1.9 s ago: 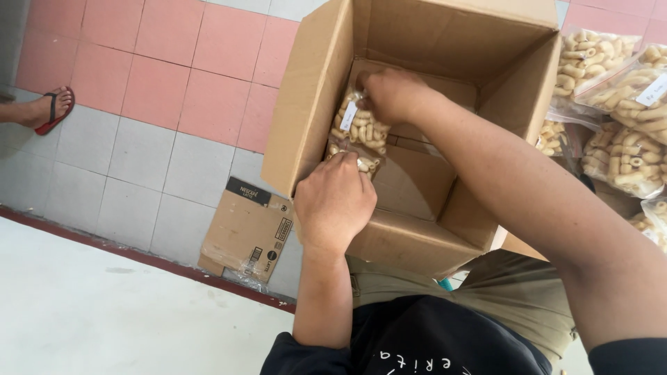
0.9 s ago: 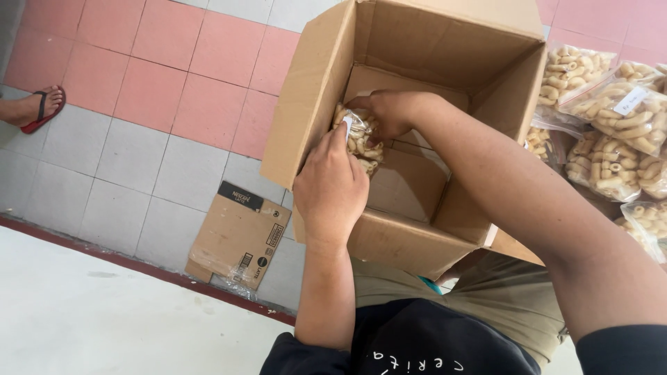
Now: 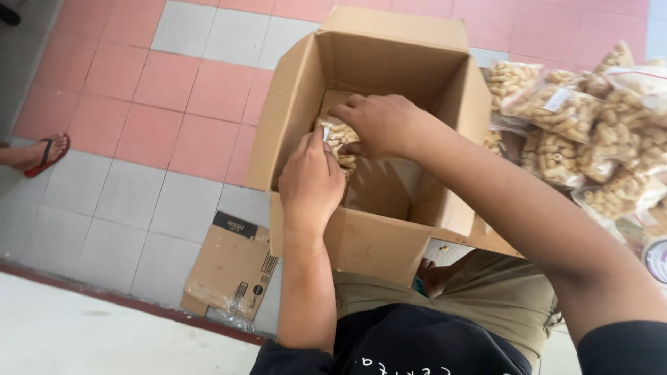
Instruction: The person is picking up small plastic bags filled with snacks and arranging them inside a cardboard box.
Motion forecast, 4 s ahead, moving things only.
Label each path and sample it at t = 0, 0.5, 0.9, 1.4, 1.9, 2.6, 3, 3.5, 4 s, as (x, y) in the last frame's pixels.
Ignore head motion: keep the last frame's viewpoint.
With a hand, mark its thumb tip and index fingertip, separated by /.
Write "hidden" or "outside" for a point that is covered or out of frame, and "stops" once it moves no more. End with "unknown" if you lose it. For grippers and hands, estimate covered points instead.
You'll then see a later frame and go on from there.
left hand: (323, 155)/(322, 132) (546, 187)/(545, 150) (634, 235)/(622, 196) (634, 258)/(639, 231) (644, 255)/(598, 224) (616, 255)/(599, 221) (586, 236)/(583, 227) (587, 239)/(595, 236) (574, 232)/(571, 230)
right hand: (344, 151)/(341, 116) (567, 192)/(588, 138) outside (640, 253)/outside (634, 251)/(643, 261) (617, 240)/(613, 223) (596, 254)/(584, 227) (613, 241)/(585, 228) (569, 251)/(570, 236)

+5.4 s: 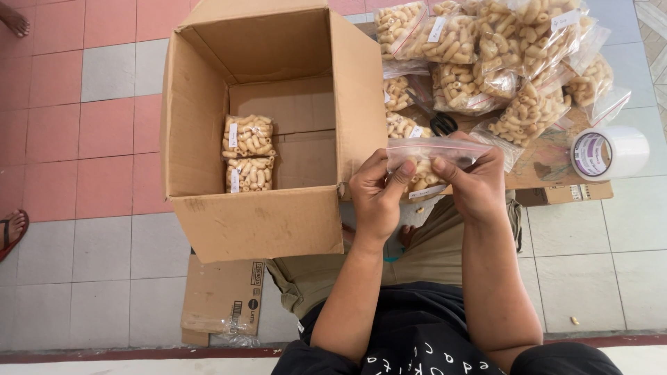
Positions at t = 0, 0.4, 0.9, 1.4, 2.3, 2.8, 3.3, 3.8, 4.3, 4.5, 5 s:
small labeled clear bag of tube snacks: (427, 172) (432, 172) (433, 175) (437, 172) (432, 169) (432, 176) (436, 167) (430, 182) (429, 184) (431, 180) (443, 160)
left hand: (415, 164)/(416, 173) (419, 161)/(417, 159) (409, 164)/(409, 162) (429, 169)/(428, 170) (443, 178)/(430, 161) (427, 167)/(423, 164) (437, 178)/(412, 140) (446, 188)/(403, 128) (421, 168)/(399, 146) (427, 170)/(405, 150) (451, 183)/(424, 144)
right hand: (431, 160)/(438, 162) (450, 148)/(434, 153) (451, 148)/(453, 154) (458, 153)/(447, 136) (461, 145)/(459, 149) (429, 165)/(442, 157) (479, 142)/(541, 118) (443, 167)/(433, 151) (426, 221)/(437, 148) (429, 199)/(452, 137) (471, 157)/(459, 121)

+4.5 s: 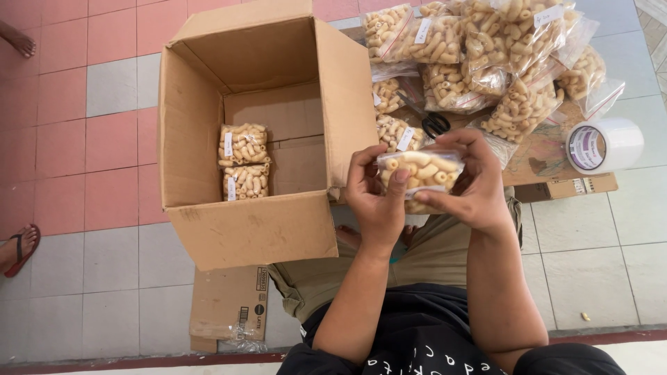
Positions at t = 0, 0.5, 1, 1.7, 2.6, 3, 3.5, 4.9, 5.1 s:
small labeled clear bag of tube snacks: (419, 180) (430, 160) (439, 159) (435, 160) (429, 162) (432, 164) (423, 156) (421, 155) (416, 155)
left hand: (413, 172)/(392, 152) (439, 183)/(411, 145) (451, 193)/(419, 152) (438, 178)/(417, 145) (439, 181)/(416, 152) (440, 177)/(418, 150) (434, 177)/(408, 144) (418, 170)/(408, 146) (414, 169)/(401, 147)
right hand: (418, 199)/(439, 137) (456, 157)/(445, 121) (465, 144)/(461, 142) (470, 146)/(461, 115) (467, 143)/(445, 133) (469, 145)/(463, 131) (453, 154)/(454, 119) (442, 156)/(462, 118) (439, 162)/(445, 123)

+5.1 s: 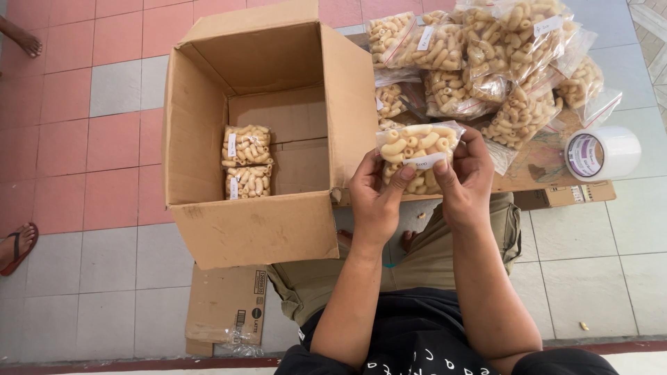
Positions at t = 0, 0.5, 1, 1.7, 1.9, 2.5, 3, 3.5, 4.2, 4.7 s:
small labeled clear bag of tube snacks: (419, 156) (419, 157) (417, 157) (420, 154) (420, 155) (411, 150) (402, 148) (375, 141) (255, 127) (237, 111)
left hand: (417, 170)/(404, 149) (419, 173)/(401, 149) (417, 170)/(399, 154) (420, 170)/(401, 151) (420, 171)/(401, 148) (413, 173)/(386, 140) (406, 172)/(377, 140) (357, 166)/(345, 148) (224, 158)/(215, 160) (241, 158)/(230, 147)
right hand: (442, 163)/(448, 126) (429, 164)/(443, 146) (425, 167)/(440, 131) (440, 159)/(442, 137) (442, 158)/(445, 141) (422, 171)/(432, 132) (420, 164)/(421, 124) (380, 137)/(379, 119) (234, 123)/(241, 101) (213, 105)/(221, 87)

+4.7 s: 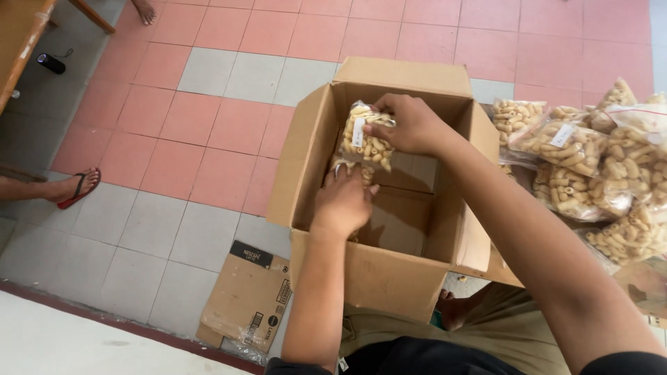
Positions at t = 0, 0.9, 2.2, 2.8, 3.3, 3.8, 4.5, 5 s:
small labeled clear bag of tube snacks: (368, 135) (350, 137) (360, 129) stops
small labeled clear bag of tube snacks: (628, 235) (628, 235) (628, 235) (628, 235) (628, 235) (630, 225) (599, 247) (566, 257)
left hand: (374, 190)/(359, 172) (376, 193)/(364, 176) (392, 175)/(382, 150) (658, 287)/(640, 251) outside/(662, 274) (648, 266)/(628, 250) (634, 275)/(639, 269) outside/(644, 270)
right hand: (369, 130)/(376, 113) (365, 147)/(362, 124) (435, 177)/(439, 149) outside outside (643, 295)/outside (660, 296)/outside outside

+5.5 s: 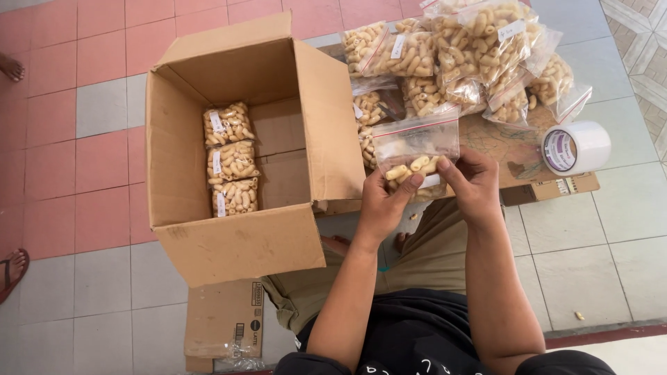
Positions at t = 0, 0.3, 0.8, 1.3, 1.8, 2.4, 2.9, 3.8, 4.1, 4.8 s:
small labeled clear bag of tube snacks: (417, 167) (415, 169) (414, 171) (413, 173) (415, 175) (421, 171) (420, 171) (421, 183) (418, 174) (417, 167)
left hand: (425, 174)/(419, 177) (418, 176)/(417, 180) (407, 171)/(413, 171) (407, 176)/(404, 168) (405, 180)/(403, 174) (420, 192)/(399, 162) (426, 195)/(404, 161) (423, 197)/(380, 142) (421, 195)/(388, 147) (418, 192)/(392, 155)
right hand: (438, 160)/(437, 164) (435, 163)/(437, 168) (425, 167)/(429, 178) (427, 171)/(429, 178) (425, 170)/(431, 165) (429, 162)/(443, 142) (432, 158)/(495, 115) (425, 196)/(424, 152) (415, 199)/(430, 140) (420, 178)/(431, 147)

